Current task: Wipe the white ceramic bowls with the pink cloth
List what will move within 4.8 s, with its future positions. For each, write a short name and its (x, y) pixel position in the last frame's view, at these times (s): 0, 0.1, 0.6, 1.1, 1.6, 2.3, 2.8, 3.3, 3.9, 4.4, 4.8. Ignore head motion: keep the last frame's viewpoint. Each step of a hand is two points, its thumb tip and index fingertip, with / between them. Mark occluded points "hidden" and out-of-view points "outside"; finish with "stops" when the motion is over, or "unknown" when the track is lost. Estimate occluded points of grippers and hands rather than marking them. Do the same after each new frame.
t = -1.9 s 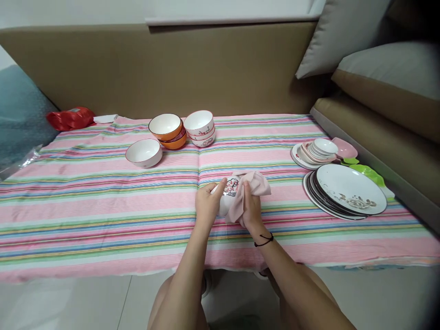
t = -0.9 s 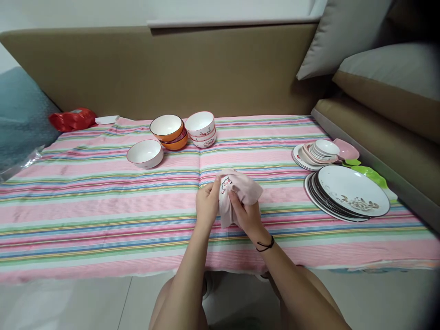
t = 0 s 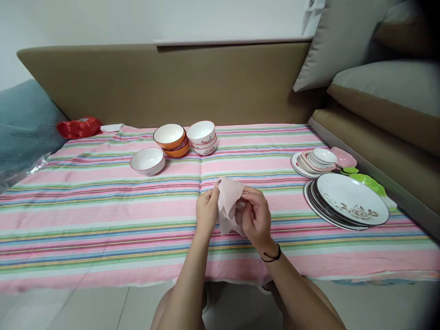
white ceramic bowl with cartoon print: (228, 206) (228, 205) (231, 204) (226, 206) (226, 205) (231, 200) (226, 205) (223, 201) (211, 199) stops
pink cloth: (230, 202) (231, 202) (238, 208) (243, 198) (238, 206) (238, 205) (237, 200) (236, 203) (228, 199) (228, 198) (227, 194)
left hand: (220, 185)/(216, 202) (220, 186)/(217, 203) (226, 190)/(219, 206) (220, 187)/(216, 205) (214, 191)/(212, 190) (230, 204)/(237, 203) (238, 214)/(226, 198) (232, 207)/(219, 197) (216, 194)/(208, 189) (214, 187)/(206, 187) (205, 184)/(204, 199)
right hand: (247, 203)/(242, 196) (244, 200)/(243, 196) (248, 189)/(237, 182) (228, 209)/(239, 198) (246, 202)/(239, 191) (251, 189)/(240, 183) (248, 192)/(237, 179) (242, 192)/(233, 179) (237, 203)/(229, 182) (224, 208)/(223, 185) (229, 216)/(217, 220)

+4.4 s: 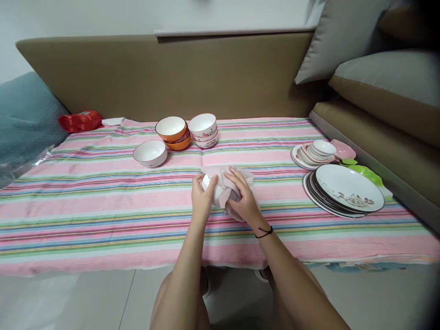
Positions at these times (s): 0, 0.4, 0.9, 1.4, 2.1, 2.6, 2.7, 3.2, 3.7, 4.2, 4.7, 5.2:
white ceramic bowl with cartoon print: (213, 188) (211, 190) (209, 186) (228, 193) (225, 195) (222, 192) (227, 191) (226, 192) (226, 190) (224, 191) (222, 192) (220, 191)
pink cloth: (228, 186) (228, 181) (231, 201) (234, 211) (236, 214) (229, 211) (233, 211) (230, 203) (232, 210) (231, 212) (231, 211) (230, 208)
left hand: (215, 176)/(207, 176) (206, 173)/(205, 188) (210, 173)/(206, 189) (218, 178)/(215, 197) (216, 179)/(212, 196) (215, 178)/(214, 196) (215, 178)/(214, 197) (217, 177)/(217, 193) (215, 176)/(213, 193) (214, 176)/(212, 192) (213, 176)/(211, 193) (209, 176)/(209, 192)
right hand: (225, 195)/(223, 174) (229, 202)/(218, 206) (249, 191)/(238, 191) (239, 181)/(233, 171) (239, 184)/(230, 177) (232, 190)/(223, 181) (241, 182)/(231, 176) (239, 187)/(234, 172) (238, 182)/(230, 174) (236, 183)/(229, 175) (233, 185)/(226, 174) (233, 189)/(224, 175)

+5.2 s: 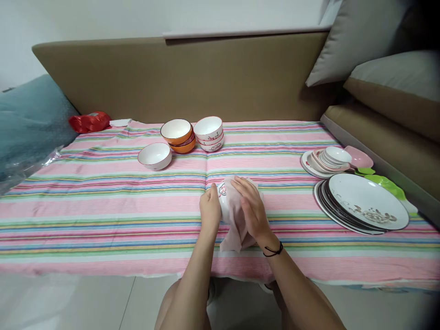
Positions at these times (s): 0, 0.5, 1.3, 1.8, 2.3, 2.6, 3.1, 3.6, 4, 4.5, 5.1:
white ceramic bowl with cartoon print: (225, 199) (230, 197) (226, 197) (228, 196) (234, 197) (231, 198) (234, 197) (236, 196) (231, 198) hidden hidden
left hand: (215, 183)/(214, 200) (217, 183)/(215, 200) (214, 183)/(213, 200) (217, 182)/(214, 200) (226, 182)/(221, 200) stops
right hand: (240, 199)/(230, 183) (250, 191)/(240, 178) (233, 200)/(233, 182) (237, 196)/(233, 181) (248, 188)/(242, 179) (234, 201)/(227, 189) (246, 193)/(238, 185) (253, 188)/(245, 180) (238, 196)/(233, 184) (234, 201)/(227, 189) (239, 196)/(232, 186)

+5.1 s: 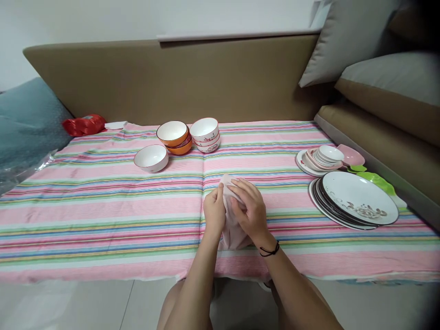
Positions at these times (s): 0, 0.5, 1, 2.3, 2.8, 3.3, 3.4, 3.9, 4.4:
pink cloth: (233, 216) (234, 218) (237, 221) (234, 222) (241, 220) (233, 217) (231, 218) (235, 219) (234, 221)
left hand: (224, 182)/(220, 201) (226, 186)/(222, 202) (226, 187)/(221, 205) (220, 187)/(218, 207) (225, 191)/(225, 212) (227, 190)/(224, 205) (227, 190)/(224, 205) (219, 191)/(224, 192) (223, 189)/(217, 207)
right hand: (235, 196)/(229, 186) (233, 203)/(226, 189) (244, 196)/(239, 184) (244, 192)/(236, 182) (253, 189)/(244, 184) (230, 205)/(224, 189) (230, 203)/(224, 188) (249, 188)/(240, 181) (244, 190)/(237, 180)

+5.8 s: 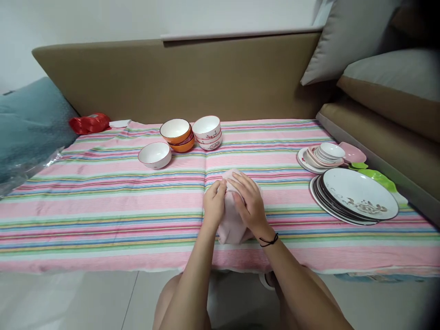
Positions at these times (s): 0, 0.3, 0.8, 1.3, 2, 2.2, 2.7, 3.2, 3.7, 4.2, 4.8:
right hand: (236, 193)/(228, 179) (250, 183)/(242, 174) (245, 185)/(239, 173) (243, 185)/(239, 173) (235, 192)/(228, 177) (236, 196)/(226, 181) (252, 180)/(241, 173) stops

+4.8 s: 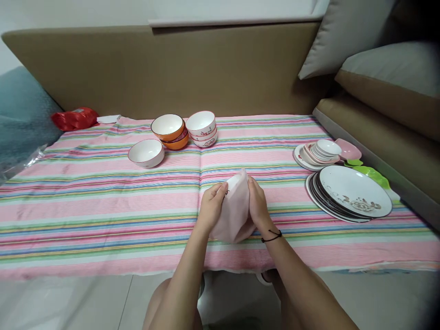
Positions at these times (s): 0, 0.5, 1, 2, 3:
right hand: (249, 180)/(238, 174) (248, 179)/(238, 172) (249, 179)/(239, 172) (235, 188)/(228, 175) (243, 185)/(236, 173)

